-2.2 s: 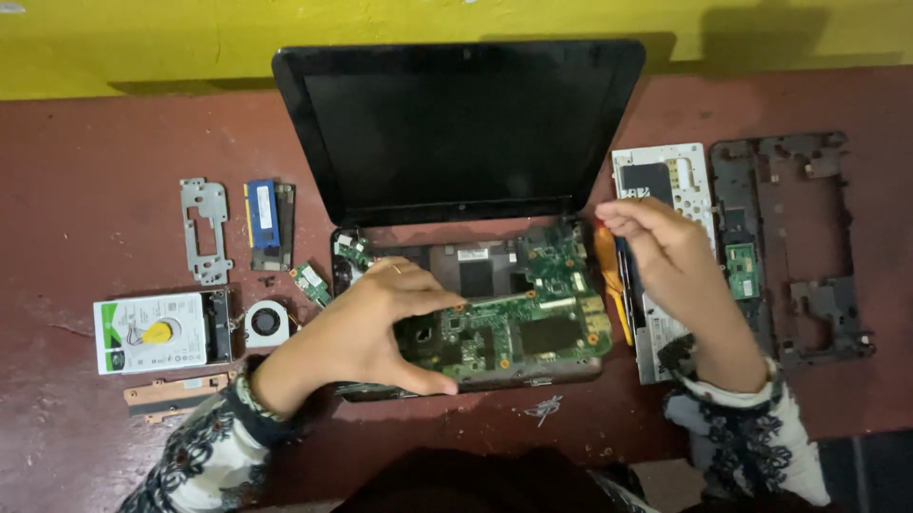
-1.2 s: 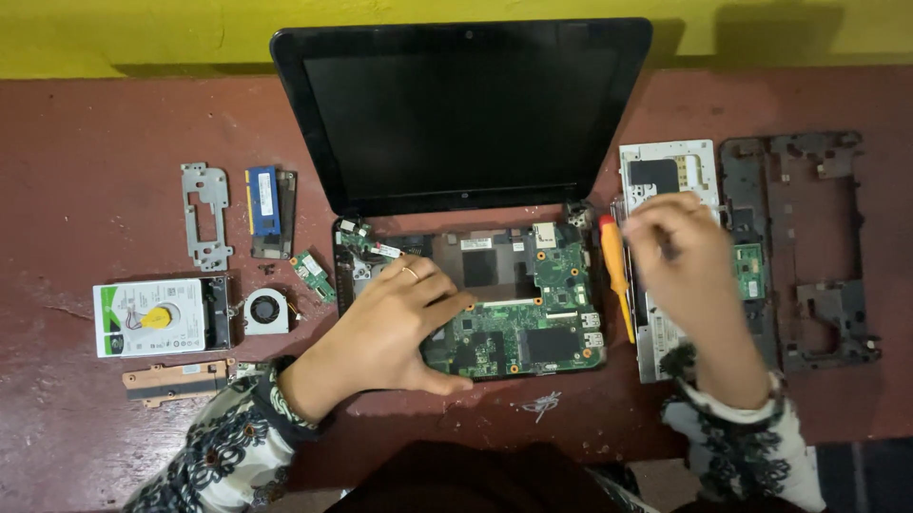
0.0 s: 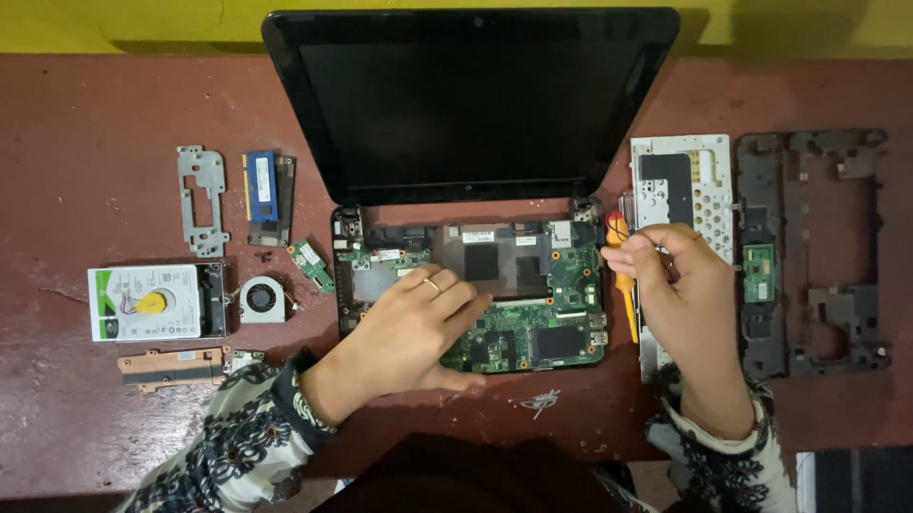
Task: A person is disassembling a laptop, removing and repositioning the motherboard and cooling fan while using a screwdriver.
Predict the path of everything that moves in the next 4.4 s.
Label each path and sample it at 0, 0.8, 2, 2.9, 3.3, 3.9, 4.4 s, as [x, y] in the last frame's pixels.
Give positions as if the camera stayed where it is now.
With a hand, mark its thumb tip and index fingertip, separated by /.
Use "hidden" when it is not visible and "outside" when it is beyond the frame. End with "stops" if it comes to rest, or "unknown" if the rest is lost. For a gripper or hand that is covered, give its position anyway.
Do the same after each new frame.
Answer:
green motherboard: [516, 323] [512, 320] [496, 321] stops
thin black antenna wires: [616, 235] [600, 234] [597, 212] [585, 216] stops
left hand: [490, 383]/[476, 306] [458, 345]/[450, 290] [383, 356]/[353, 310] [378, 352]/[355, 330] [384, 358]/[359, 334] [420, 373]/[363, 335] [427, 376]/[367, 341]
right hand: [638, 240]/[624, 252] [605, 248]/[595, 240] [615, 234]/[593, 219] [580, 230]/[584, 224] [585, 225]/[588, 227] [585, 226]/[591, 229] [593, 230]/[584, 223]

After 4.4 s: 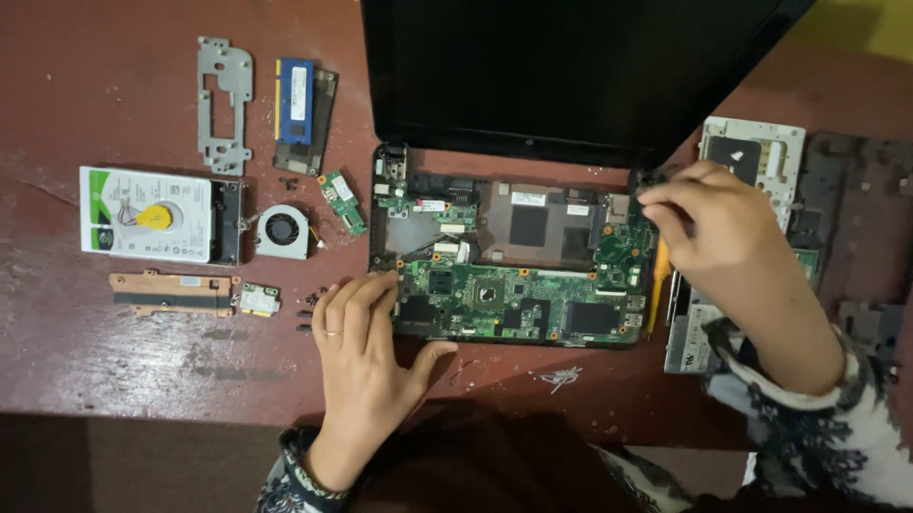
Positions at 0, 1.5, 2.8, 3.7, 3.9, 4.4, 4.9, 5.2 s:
green motherboard: [539, 291] [537, 273] [520, 261] [475, 272] [475, 265] [576, 265] [578, 264] [541, 270]
thin black antenna wires: [642, 190] hidden hidden [418, 243] stops
left hand: [459, 338]/[398, 293] [487, 336]/[514, 294] [448, 338]/[458, 320] [447, 336]/[459, 308] [450, 334]/[464, 308] [452, 330]/[464, 307] [448, 333]/[462, 309] [453, 330]/[456, 325]
right hand: [652, 208]/[642, 199] [564, 275]/[541, 260] [378, 188]/[380, 175] [481, 217]/[452, 180] [491, 232]/[468, 199] [459, 224]/[451, 197] [446, 218]/[445, 184] [402, 214]/[393, 175]

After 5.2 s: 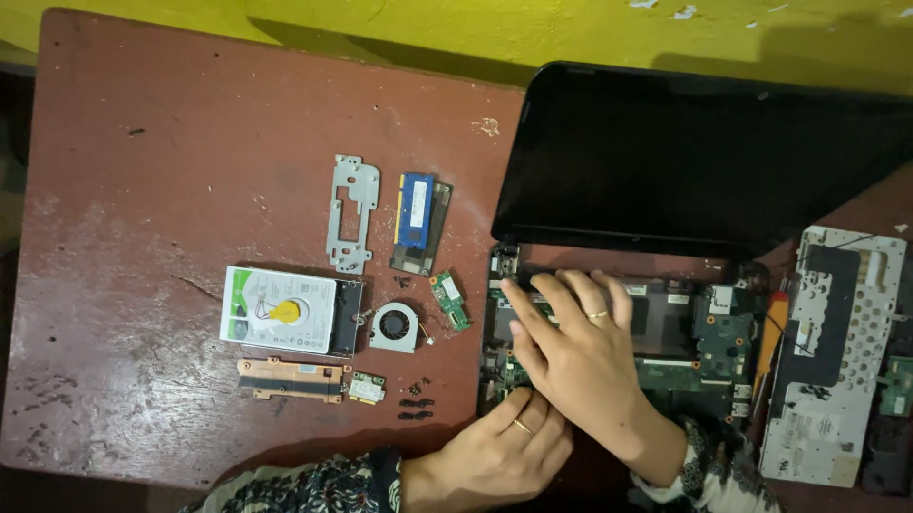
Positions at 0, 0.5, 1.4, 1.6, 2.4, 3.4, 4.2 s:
green motherboard: [651, 382] [646, 379] [588, 374] [579, 395] [644, 389] [629, 377] [637, 384]
left hand: [564, 437]/[560, 425] [564, 440]/[564, 423] [566, 442]/[566, 411] [565, 441]/[566, 411] [555, 414]/[541, 409] [486, 357]/[500, 329] [619, 442]/[612, 360]
right hand: [516, 319]/[508, 283] [511, 327]/[498, 286] [595, 330]/[586, 294] [571, 337]/[564, 307] [674, 377]/[662, 351] [644, 414]/[649, 379] [623, 434]/[649, 381]

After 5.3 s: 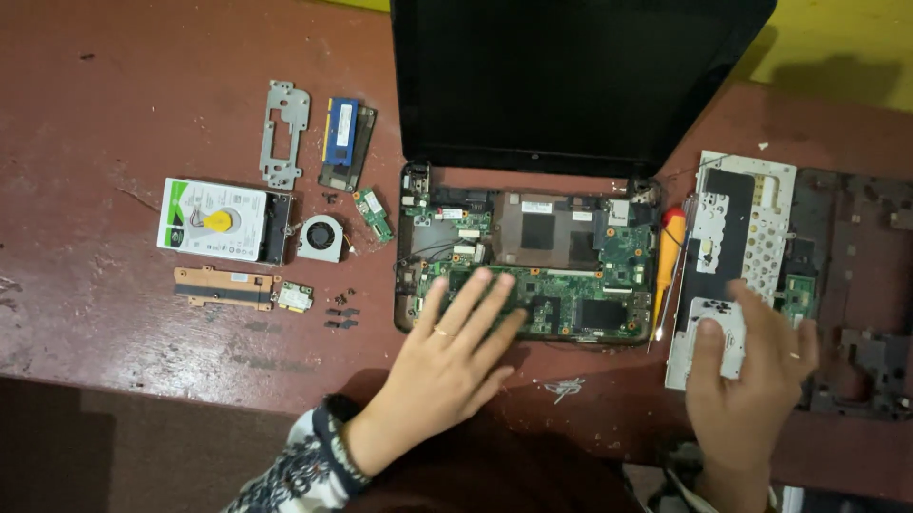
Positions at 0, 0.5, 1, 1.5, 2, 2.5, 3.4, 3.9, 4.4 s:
green motherboard: [549, 292] [533, 292] [514, 286] [515, 277] [513, 272] [503, 269] [491, 265] [452, 258] [452, 258]
left hand: [504, 363]/[524, 312] [497, 349]/[506, 330] [477, 346]/[494, 331] [462, 333]/[470, 331] [452, 289]/[451, 274] [467, 327]/[440, 312] [450, 333]/[430, 317] [281, 248]/[271, 218] [306, 258]/[313, 193]
right hand: [702, 323]/[721, 296] [572, 353]/[577, 343] [571, 351]/[573, 345] [571, 357]/[578, 346] [564, 338]/[569, 332] [470, 341]/[506, 286] [472, 343]/[495, 297] [501, 356]/[519, 330] unknown

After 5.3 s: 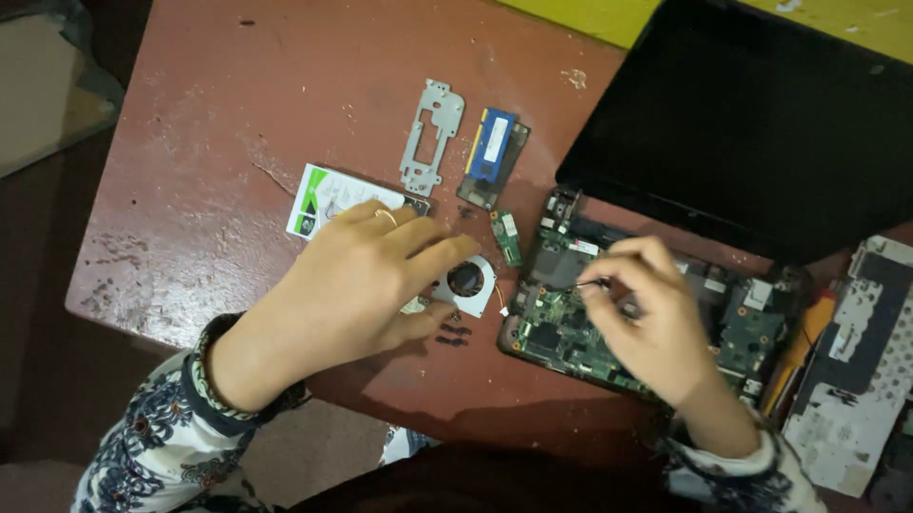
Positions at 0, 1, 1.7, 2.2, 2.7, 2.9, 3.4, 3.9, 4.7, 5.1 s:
silver cooling fan: [465, 281] [535, 264] [554, 274] [563, 276] [562, 277] [563, 274] [551, 270] stops
thin black antenna wires: [582, 285] [593, 302] [613, 336] [609, 337] [606, 338] [606, 338] [606, 345] [605, 345] hidden hidden
small black screw: hidden hidden hidden hidden hidden hidden hidden hidden [624, 361] [718, 351]
left hand: [442, 296]/[470, 252] [483, 230]/[540, 237] [530, 281]/[526, 254] [552, 271]/[571, 256] [547, 268]/[568, 260] [556, 264]/[572, 242] [445, 255]/[447, 251] [463, 247]/[447, 266] [617, 363]/[618, 356] [706, 354]/[708, 351]
right hand: [590, 290]/[586, 283] [603, 316]/[591, 309] [617, 329]/[603, 324] [613, 327]/[600, 323] [611, 328]/[598, 324] [609, 328]/[597, 323] [613, 332]/[598, 326] [616, 331]/[598, 327] [887, 366]/[893, 339] [790, 327]/[820, 296]

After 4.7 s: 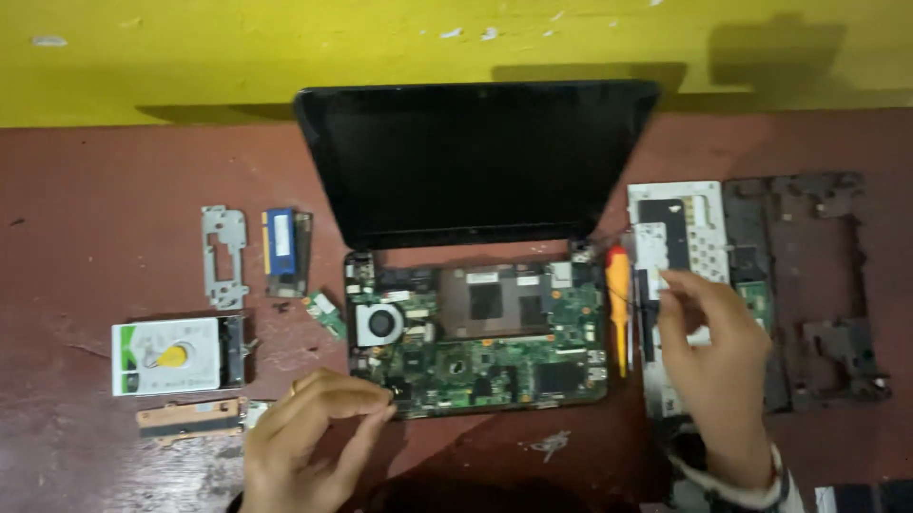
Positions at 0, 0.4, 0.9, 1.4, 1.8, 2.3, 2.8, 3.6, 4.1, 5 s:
orange screwdriver with red cap: [619, 299] [609, 290] [680, 290] [647, 434] [636, 425] [625, 397] [665, 325] [555, 299] [581, 324] [537, 386]
small black screw: [394, 402] [495, 351] [465, 354] [461, 393] [452, 397] [465, 385] [540, 335] [447, 347] [424, 379] [397, 365]
left hand: [389, 406]/[384, 401] [487, 358]/[484, 355] [463, 358]/[462, 341] [461, 394]/[456, 371] [451, 397]/[445, 372] [453, 395]/[451, 386] [353, 370]/[348, 343] [364, 398]/[347, 358] [390, 392]/[397, 378] [390, 377]/[388, 347]
right hand: [664, 298]/[659, 272] [604, 287]/[614, 251] [687, 294]/[697, 248] [685, 450]/[671, 431] [661, 447]/[694, 425] [651, 413]/[677, 382] [679, 314]/[663, 313] [579, 293]/[569, 280] [610, 317]/[629, 271] [529, 396]/[535, 371]

